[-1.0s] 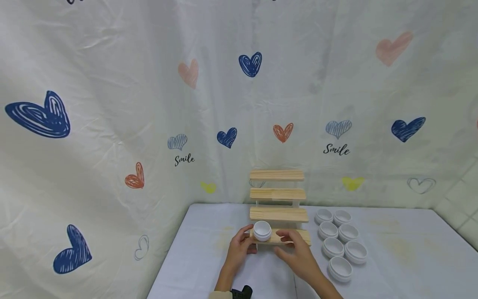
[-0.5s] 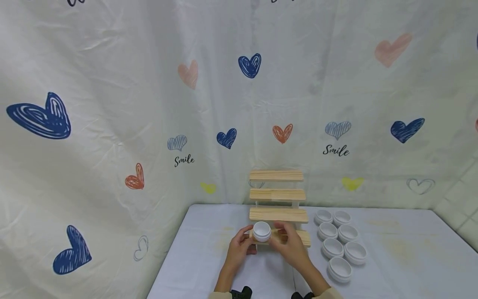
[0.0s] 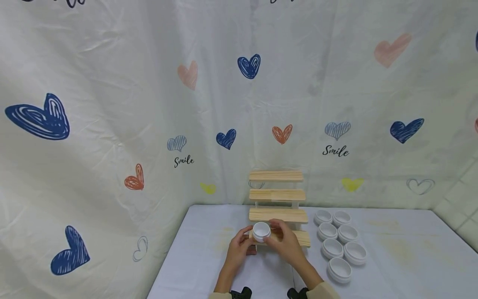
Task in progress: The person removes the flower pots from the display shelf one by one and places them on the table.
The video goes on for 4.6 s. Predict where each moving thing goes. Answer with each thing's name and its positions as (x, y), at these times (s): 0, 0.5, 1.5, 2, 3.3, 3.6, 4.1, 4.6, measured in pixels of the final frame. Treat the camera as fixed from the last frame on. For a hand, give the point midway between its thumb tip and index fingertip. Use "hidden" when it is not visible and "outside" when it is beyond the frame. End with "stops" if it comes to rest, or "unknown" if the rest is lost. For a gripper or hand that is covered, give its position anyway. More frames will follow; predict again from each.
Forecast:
small white ceramic flower pot: (261, 232) (261, 232) (264, 234) (267, 235) (272, 244) (275, 244) (288, 251) (304, 251)
right hand: (272, 231) (268, 231) (271, 234) (273, 235) (279, 244) (282, 245) (295, 251) (312, 251)

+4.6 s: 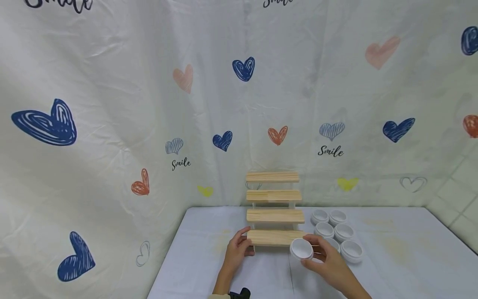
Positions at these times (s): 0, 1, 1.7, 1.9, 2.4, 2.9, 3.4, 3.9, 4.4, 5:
small white ceramic flower pot: (301, 250) (330, 252) (345, 258) (349, 260) (359, 263) (365, 267) (364, 272) stops
right hand: (308, 249) (337, 251) (353, 257) (357, 259) (368, 263) (373, 265) (372, 268) (370, 271) stops

